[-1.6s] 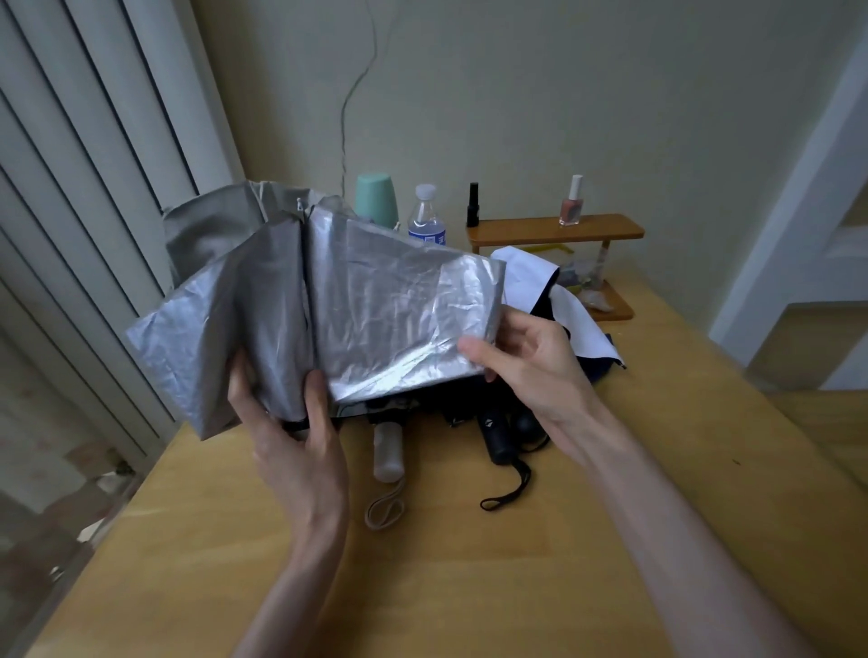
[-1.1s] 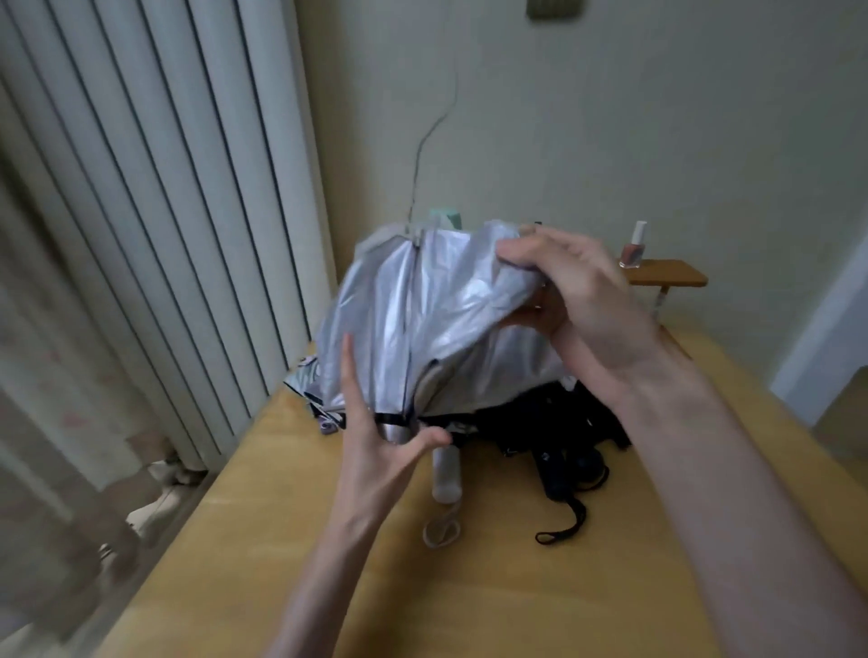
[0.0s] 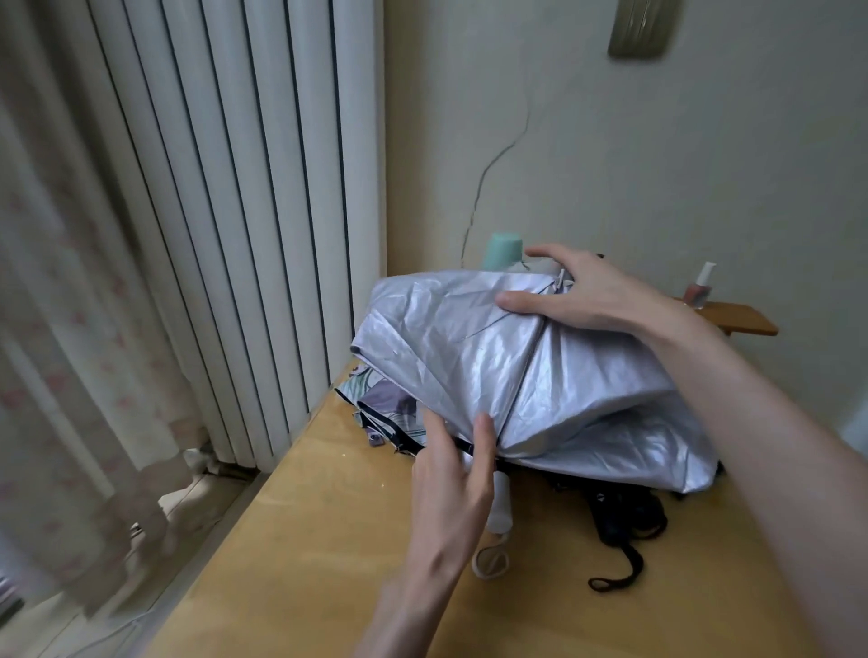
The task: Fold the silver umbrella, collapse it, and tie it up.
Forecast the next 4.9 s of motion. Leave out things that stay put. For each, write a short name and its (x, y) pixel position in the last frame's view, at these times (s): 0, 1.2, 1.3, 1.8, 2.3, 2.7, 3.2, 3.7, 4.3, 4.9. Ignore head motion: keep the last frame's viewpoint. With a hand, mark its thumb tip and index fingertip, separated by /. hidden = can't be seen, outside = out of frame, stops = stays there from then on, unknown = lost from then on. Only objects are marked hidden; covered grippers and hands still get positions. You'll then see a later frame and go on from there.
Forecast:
silver folding umbrella: (526, 369) (557, 389) (557, 393) (563, 401) (557, 406) (548, 412) (530, 416) (559, 405) (553, 402) (540, 395)
left hand: (490, 419)/(457, 385) (457, 383)/(435, 365) (464, 391)/(453, 386) (489, 409)/(502, 387) (430, 390)/(419, 369) (443, 394)/(437, 363) (445, 395)/(421, 355) (532, 436)/(502, 398) (512, 430)/(482, 405) (498, 418)/(472, 469)
right hand: (496, 303)/(519, 253) (544, 338)/(552, 306) (539, 345)/(549, 313) (530, 342)/(548, 321) (521, 352)/(541, 326) (505, 355)/(527, 330) (482, 345)/(507, 323) (512, 301)/(538, 271) (545, 293)/(567, 313) (501, 290)/(520, 251)

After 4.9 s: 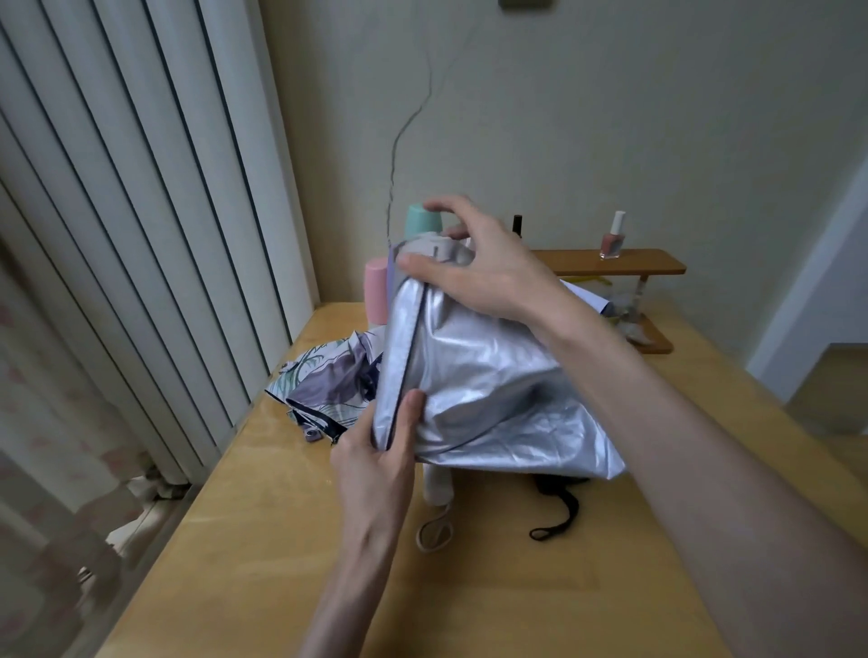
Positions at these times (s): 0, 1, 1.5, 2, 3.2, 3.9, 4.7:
silver folding umbrella: (454, 364) (385, 346) (390, 344) (375, 346) (410, 340) (421, 334) (439, 350)
left hand: (415, 394)/(398, 449) (339, 384)/(350, 436) (347, 387)/(365, 428) (332, 392)/(347, 415) (372, 395)/(380, 412) (435, 417)/(395, 385) (447, 416)/(423, 380)
right hand: (398, 262)/(418, 218) (525, 316)/(486, 341) (516, 351)/(481, 343) (491, 363)/(482, 359) (535, 378)/(530, 360) (501, 346)/(498, 332) (502, 348)/(497, 340)

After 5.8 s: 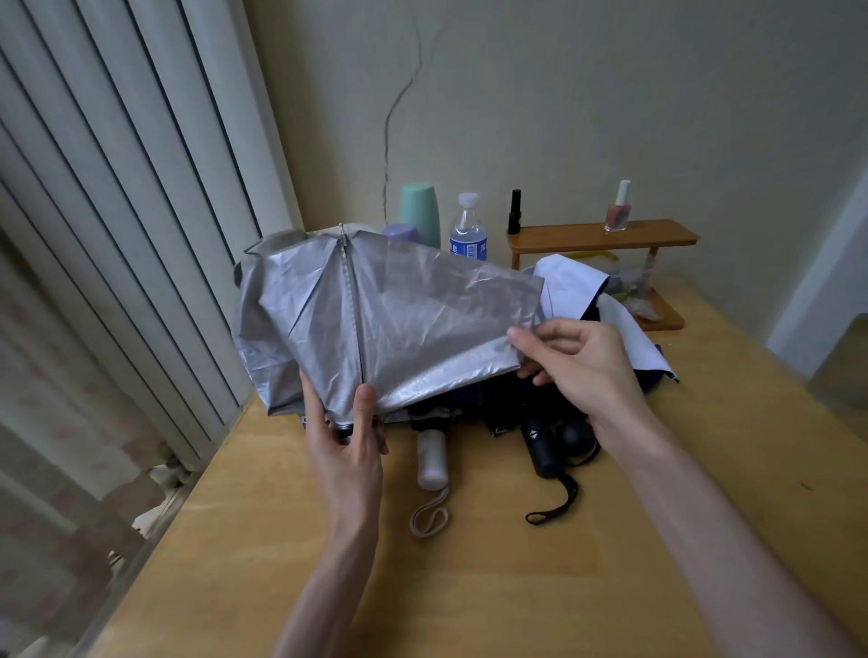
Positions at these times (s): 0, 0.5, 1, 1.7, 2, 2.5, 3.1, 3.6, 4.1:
silver folding umbrella: (366, 323) (362, 324) (351, 333) (371, 344) (360, 327) (367, 327) (374, 334) (375, 329) (351, 330)
right hand: (512, 332)/(514, 343) (531, 295)/(489, 331) (408, 270)/(423, 291) (272, 282)/(279, 293) (341, 256)/(356, 211) (347, 274)/(372, 244) (330, 249)/(385, 268) (336, 282)/(355, 200) (364, 353)/(379, 312)

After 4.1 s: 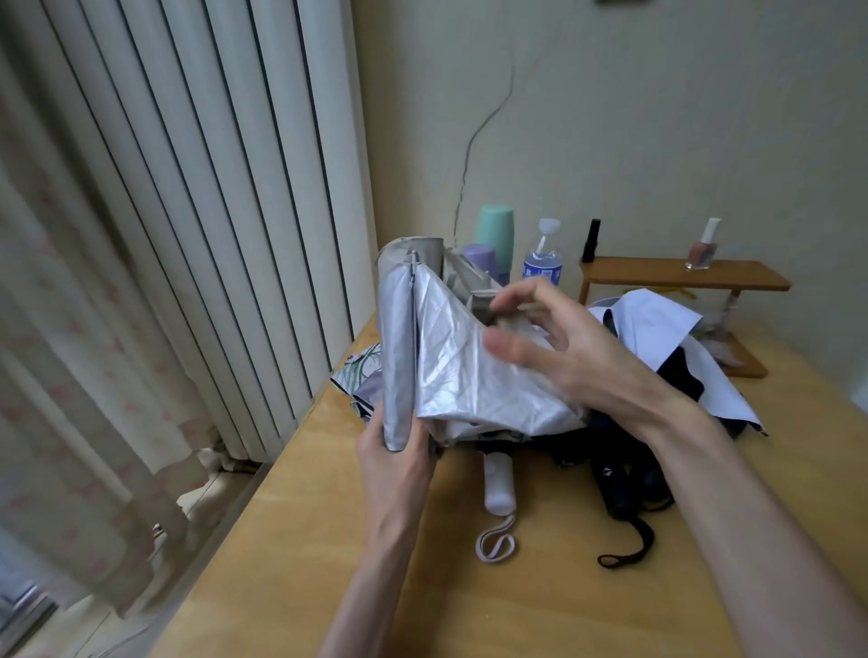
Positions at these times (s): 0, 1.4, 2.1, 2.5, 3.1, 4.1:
silver folding umbrella: (448, 346) (465, 353) (446, 343) (427, 338) (417, 335) (431, 341)
left hand: (426, 406)/(418, 434) (439, 392)/(429, 414) (434, 389)/(420, 397) (425, 390)/(408, 395) (421, 382)/(400, 383) (417, 385)/(405, 393)
right hand: (472, 371)/(480, 332) (552, 421)/(563, 402) (564, 367)/(596, 329) (548, 367)/(556, 368) (535, 375)/(556, 365) (553, 391)/(563, 359)

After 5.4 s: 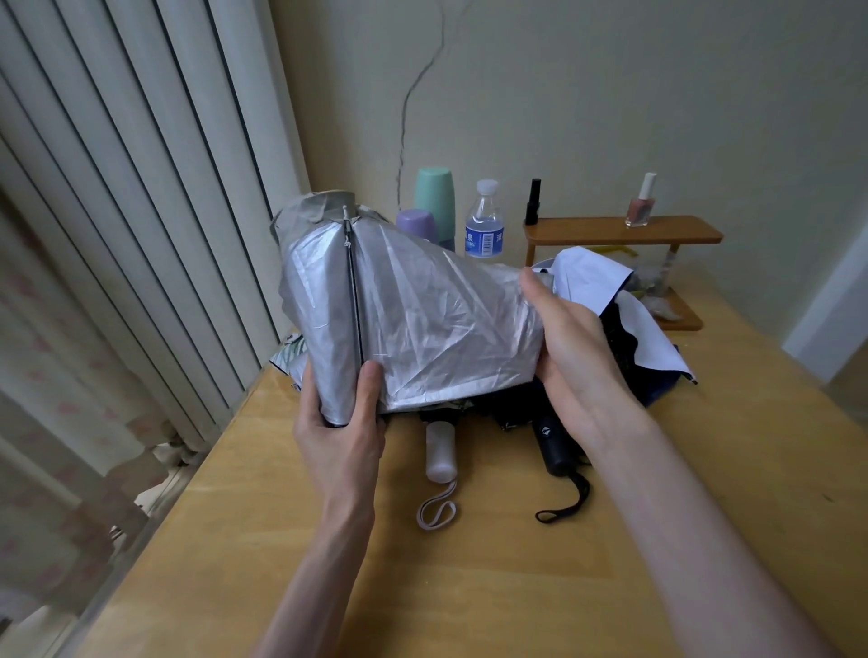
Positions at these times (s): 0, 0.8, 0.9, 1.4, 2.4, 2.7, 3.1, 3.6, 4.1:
silver folding umbrella: (387, 309) (364, 311) (367, 310) (386, 312) (348, 310) (344, 313) (362, 311) (377, 319) (362, 296)
left hand: (371, 364)/(355, 366) (348, 364)/(333, 368) (350, 364)/(334, 369) (365, 364)/(343, 359) (341, 361)/(315, 365) (333, 360)/(296, 364) (422, 402)/(304, 320) (368, 365)/(268, 323) (334, 364)/(318, 314)
right hand: (516, 279)/(497, 296) (491, 300)/(481, 314) (497, 301)/(491, 307) (533, 275)/(512, 296) (471, 323)/(471, 320) (473, 330)/(473, 332) (432, 306)/(429, 316) (314, 257)/(316, 294) (376, 223)/(399, 198)

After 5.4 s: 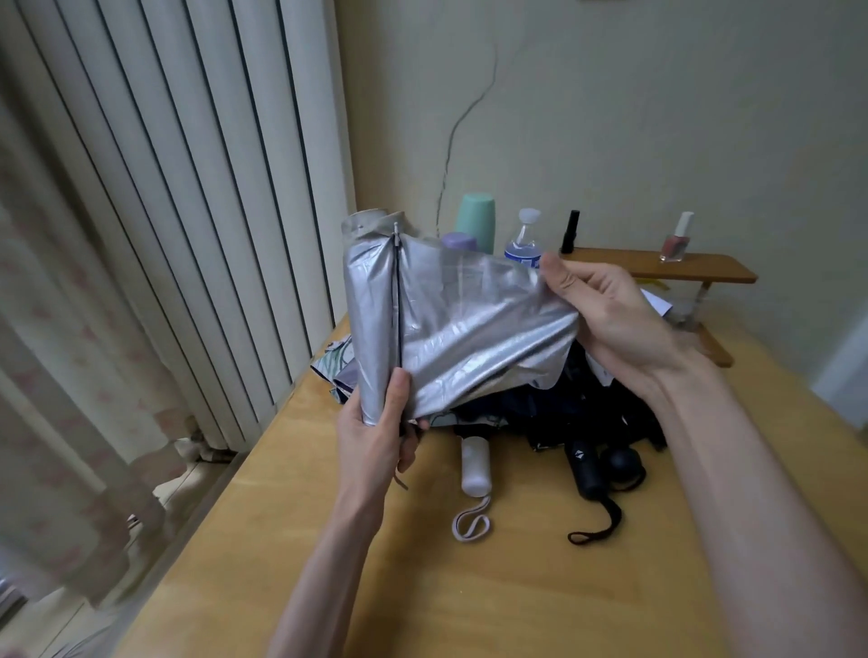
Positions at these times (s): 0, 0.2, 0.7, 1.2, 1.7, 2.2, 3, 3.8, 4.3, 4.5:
silver folding umbrella: (437, 319) (432, 319) (413, 321) (401, 320) (402, 321) (390, 324) (427, 323) (395, 323) (393, 323) (384, 320)
left hand: (405, 369)/(402, 404) (400, 367)/(397, 402) (400, 370)/(396, 408) (390, 366)/(388, 401) (393, 369)/(391, 399) (384, 366)/(386, 393) (409, 374)/(404, 401) (388, 371)/(390, 399) stops
right hand: (532, 270)/(516, 298) (512, 361)/(521, 272) (482, 363)/(548, 278) (517, 358)/(542, 277) (504, 364)/(522, 358) (529, 364)/(524, 359) (557, 309)/(534, 326) (517, 357)/(514, 363) (521, 357)/(522, 358) (520, 369)/(497, 346)

